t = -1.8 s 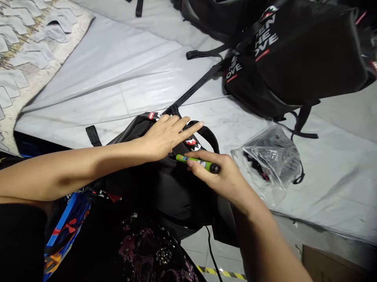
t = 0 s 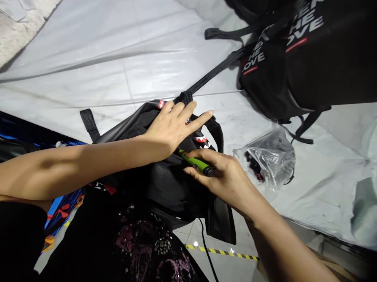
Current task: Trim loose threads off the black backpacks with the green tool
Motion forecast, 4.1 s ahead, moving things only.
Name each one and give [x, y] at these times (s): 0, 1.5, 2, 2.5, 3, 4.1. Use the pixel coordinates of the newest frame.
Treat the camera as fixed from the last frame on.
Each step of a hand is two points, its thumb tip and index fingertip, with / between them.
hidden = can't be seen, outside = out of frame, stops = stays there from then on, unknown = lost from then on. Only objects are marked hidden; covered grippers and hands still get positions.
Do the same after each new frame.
green thread trimming tool: [197, 162] [190, 162] [192, 163] [189, 162] [184, 157] [268, 177]
black shark-print backpack: [168, 172] [164, 170] [162, 172] [163, 172] [158, 176] [176, 179]
left hand: [179, 139]/[211, 111] [177, 140]/[208, 110] [179, 137]/[207, 110] [176, 137]/[207, 110] [173, 133]/[202, 108] [178, 132]/[204, 108]
right hand: [186, 166]/[185, 158] [193, 168]/[179, 158] [190, 169]/[177, 159] [189, 168]/[177, 158] [183, 162]/[177, 155] [247, 151]/[255, 152]

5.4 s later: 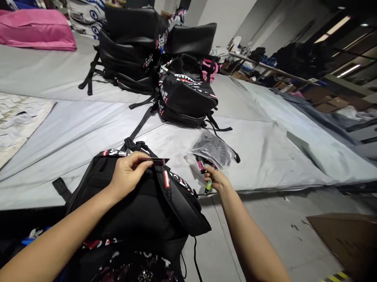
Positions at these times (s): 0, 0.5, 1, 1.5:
green thread trimming tool: [209, 186] [175, 184] [160, 175] [149, 168]
black shark-print backpack: [138, 204] [136, 209] [132, 207] [127, 206]
black and pink tag: [201, 166] [154, 177] [127, 170] [114, 179]
left hand: [151, 161]/[151, 161] [141, 178]/[145, 178] [103, 187]/[103, 175] [102, 187]/[102, 179]
right hand: [199, 161]/[206, 166] [169, 178]/[163, 172] [141, 169]/[136, 171] [127, 175]/[126, 179]

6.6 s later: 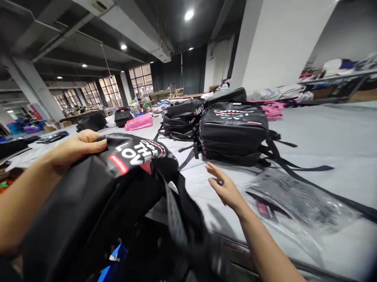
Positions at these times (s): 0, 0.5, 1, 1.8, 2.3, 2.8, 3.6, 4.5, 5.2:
green thread trimming tool: [220, 182] [186, 226] [222, 235] [209, 199] [196, 209] [201, 200] [200, 191] [200, 193] [198, 218]
black shark-print backpack: [106, 200] [128, 197] [168, 209] [167, 207] [164, 201] [164, 197] [163, 186] [164, 186] [159, 179]
left hand: [109, 147]/[109, 149] [150, 135]/[149, 132] [184, 194]/[180, 184] [197, 190]/[198, 191] [185, 174]/[179, 172] [189, 187]/[186, 191] [183, 189]/[183, 192] [185, 190]/[185, 192] [176, 170]/[164, 171]
right hand: [208, 179]/[206, 164] [175, 225]/[174, 226] [208, 228]/[211, 232] [204, 199]/[209, 196] [192, 213]/[191, 200] [191, 194]/[194, 198] [191, 187]/[192, 194] [191, 189]/[192, 195] [188, 216]/[185, 206]

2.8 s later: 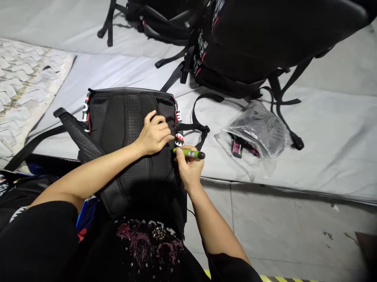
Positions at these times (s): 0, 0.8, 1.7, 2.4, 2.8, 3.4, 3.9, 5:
green thread trimming tool: [190, 154] [191, 143] [189, 144] [198, 204] [212, 150] [149, 155] [155, 167] [159, 151]
black shark-print backpack: [135, 153] [134, 140] [134, 139] [123, 145] [159, 186] [152, 180] [153, 180] [152, 176]
left hand: [174, 137]/[168, 137] [168, 144]/[164, 143] [170, 143]/[166, 142] [166, 122]/[135, 121] [141, 142]/[130, 150] [134, 135]/[133, 121] [140, 151]/[157, 118] [141, 144]/[151, 117]
right hand: [178, 148]/[179, 149] [179, 137]/[177, 145] [178, 139]/[176, 146] [179, 195]/[178, 187] [210, 151]/[199, 141] [146, 157]/[137, 151] [150, 167]/[142, 161] [155, 155]/[148, 151]

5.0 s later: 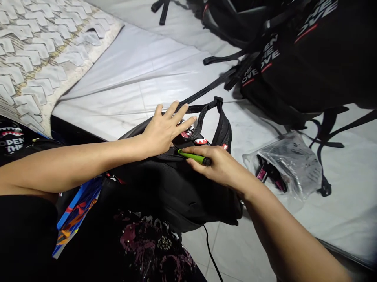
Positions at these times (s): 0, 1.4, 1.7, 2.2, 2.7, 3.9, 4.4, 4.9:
green thread trimming tool: [195, 157] [190, 157] [190, 156] [187, 155] [187, 157] [179, 157] [170, 153] [169, 154]
black shark-print backpack: [177, 179] [177, 175] [176, 173] [172, 174] [174, 177] [185, 183] [182, 181] [183, 180]
left hand: [172, 141]/[195, 117] [175, 144]/[194, 120] [171, 141]/[193, 120] [172, 140]/[191, 119] [171, 142]/[192, 118] [148, 137]/[181, 111] [148, 135]/[180, 112] [142, 136]/[165, 104]
right hand: [189, 159]/[180, 152] [186, 158]/[176, 151] [182, 156]/[176, 150] [180, 153]/[176, 149] [181, 154]/[177, 150] [172, 154]/[167, 148] [166, 151]/[162, 145] [164, 154]/[160, 146]

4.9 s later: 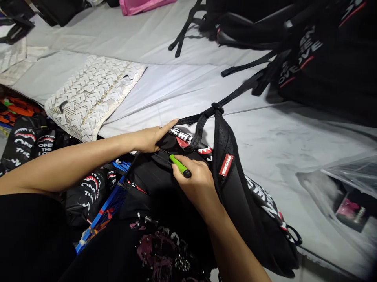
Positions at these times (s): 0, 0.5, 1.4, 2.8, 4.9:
green thread trimming tool: [180, 165] [174, 163] [169, 160] hidden [205, 161]
black shark-print backpack: [197, 196] [192, 197] [184, 190] hidden [179, 195]
black and pink tag: hidden hidden hidden [356, 206] [163, 156]
right hand: [175, 165]/[171, 157] [167, 160]/[164, 154] [166, 161]/[164, 155] [348, 211]/[359, 213] [175, 159]/[173, 162]

